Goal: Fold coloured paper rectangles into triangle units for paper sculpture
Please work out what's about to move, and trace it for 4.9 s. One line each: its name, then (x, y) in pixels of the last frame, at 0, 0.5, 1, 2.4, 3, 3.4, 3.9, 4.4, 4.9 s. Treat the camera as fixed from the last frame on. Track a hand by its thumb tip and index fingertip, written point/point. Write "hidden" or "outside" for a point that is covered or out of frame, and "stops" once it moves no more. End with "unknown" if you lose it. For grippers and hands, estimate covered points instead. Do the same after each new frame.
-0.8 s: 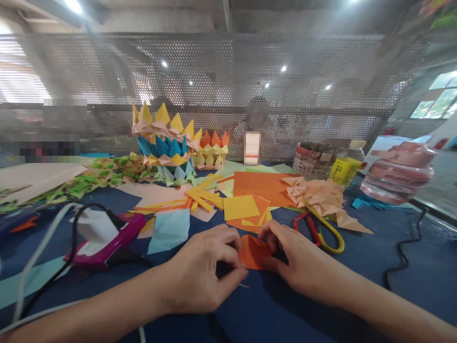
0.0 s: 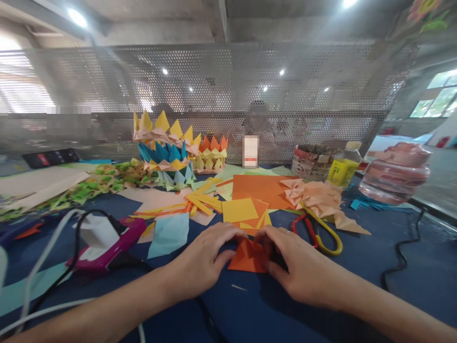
small orange folding paper: (249, 256) (247, 257) (249, 260) (239, 253) (241, 259) (241, 258) (238, 259) (241, 261) (242, 259)
left hand: (232, 249)/(248, 241) (237, 253)/(250, 245) (239, 264)/(246, 264) (236, 266)/(250, 257) (235, 269)/(234, 280) (231, 264)/(232, 274) (226, 276)/(232, 264) (231, 259)/(238, 257) (231, 252)/(227, 265)
right hand: (271, 264)/(258, 249) (261, 259)/(260, 249) (266, 254)/(254, 236) (250, 265)/(254, 276) (254, 266)/(260, 274) (254, 261)/(260, 272) (256, 263)/(259, 270) (257, 263)/(261, 271) (259, 260)/(260, 272)

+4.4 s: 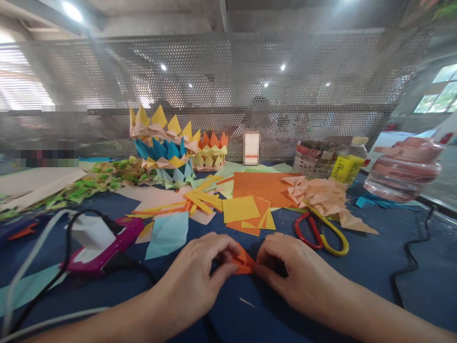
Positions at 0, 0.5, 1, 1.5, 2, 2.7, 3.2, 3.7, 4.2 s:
small orange folding paper: (243, 263) (244, 261) (244, 261) (245, 262) (248, 262) (245, 261) (238, 259) (241, 259) (239, 291)
left hand: (232, 261)/(240, 259) (233, 253)/(229, 267) (232, 257)/(241, 255) (221, 264)/(240, 274) (215, 270)/(239, 275) (213, 283)/(229, 274) (223, 242)/(233, 253) (234, 239)/(245, 242) (234, 247)/(247, 256)
right hand: (260, 265)/(264, 274) (263, 262)/(264, 274) (259, 260)/(264, 271) (263, 264)/(265, 260) (273, 261)/(261, 257) (276, 263)/(260, 285) (276, 261)/(262, 285) (274, 261)/(261, 285) (271, 267)/(257, 281)

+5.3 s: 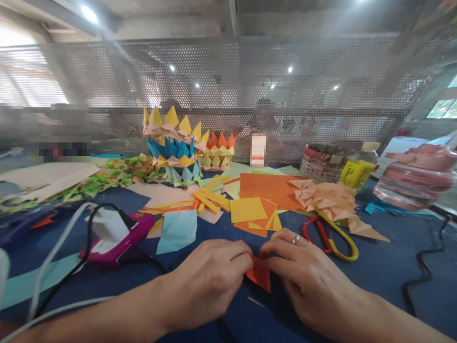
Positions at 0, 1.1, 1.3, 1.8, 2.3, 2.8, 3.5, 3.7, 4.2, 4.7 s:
small orange folding paper: (258, 272) (260, 260) (258, 260) (260, 261) (258, 260) (261, 260) (263, 262) (263, 264) (264, 273) (269, 275)
left hand: (242, 266)/(253, 273) (251, 269)/(256, 277) (253, 263)/(252, 273) (248, 259)/(244, 271) (241, 257)/(244, 264) (240, 277)/(257, 282) (243, 276)/(253, 284) (244, 277)/(261, 280) (258, 305)/(271, 303) (267, 306)/(282, 313)
right hand: (279, 263)/(260, 275) (269, 271)/(280, 274) (268, 263)/(278, 271) (275, 263)/(279, 272) (272, 264)/(278, 269) (274, 263)/(269, 254) (260, 246)/(259, 251) (268, 255)/(260, 259) (274, 274)/(269, 286) (277, 292)/(276, 289)

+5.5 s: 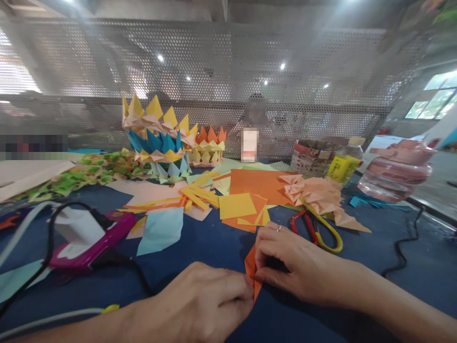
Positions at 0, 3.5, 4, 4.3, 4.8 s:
small orange folding paper: (253, 272) (262, 274) (283, 200) stops
left hand: (243, 314)/(258, 309) (223, 300)/(255, 331) (224, 236)/(239, 220) (239, 218)/(238, 198) (234, 202)/(233, 195)
right hand: (256, 273)/(263, 276) (268, 239)/(272, 247) (295, 192)/(294, 191) (297, 192)/(294, 189) (292, 205)/(285, 199)

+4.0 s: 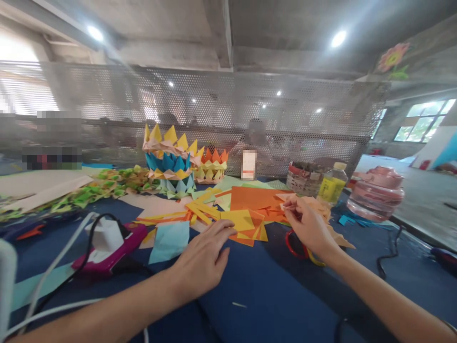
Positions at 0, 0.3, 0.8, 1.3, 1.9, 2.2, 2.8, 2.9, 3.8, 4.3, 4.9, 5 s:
yellow paper square: (239, 220) (240, 221) (238, 222) (243, 236) (242, 245) (242, 241) (248, 235) (248, 235) (248, 236) (247, 239) (247, 246) (247, 246)
left hand: (225, 247)/(238, 233) (238, 232)/(237, 214) (234, 218)/(233, 211) (245, 243)/(242, 227) (243, 241)/(238, 232) (246, 244)/(241, 238) (254, 243)/(250, 231) (252, 240)/(247, 230) (251, 234)/(243, 232) (250, 234)/(244, 234) (250, 255)/(245, 246) (251, 255)/(245, 247)
right hand: (285, 209)/(285, 209) (288, 209)/(285, 207) (284, 221)/(279, 215) (263, 227)/(262, 217) (264, 249)/(252, 240) (253, 246)/(261, 249) (257, 233)/(275, 245) (258, 234)/(275, 244) (256, 232)/(262, 219) (256, 231)/(269, 247) (255, 238)/(266, 252) (255, 238)/(265, 251)

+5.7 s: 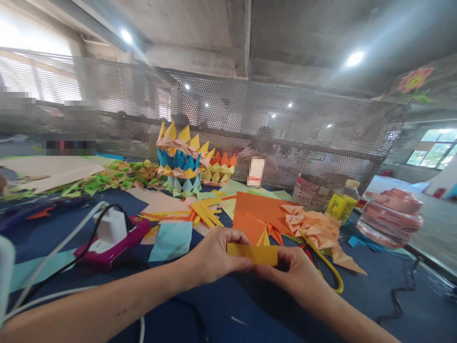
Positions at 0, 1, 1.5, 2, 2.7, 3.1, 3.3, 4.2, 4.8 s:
yellow paper square: (253, 254) (254, 255) (259, 246) (266, 235) (264, 239) stops
left hand: (255, 265)/(250, 256) (254, 270)/(250, 257) (246, 259)/(242, 249) (237, 328)/(243, 320) (236, 321)/(243, 326) (230, 317)/(234, 322) (230, 315)/(233, 323) outside outside
right hand: (253, 266)/(255, 271) (257, 260)/(262, 270) (264, 247)/(264, 252) (269, 239)/(275, 254) (267, 241)/(263, 241) (268, 242)/(266, 245) (267, 242)/(265, 244) (267, 244)/(265, 246) (266, 245)/(268, 253)

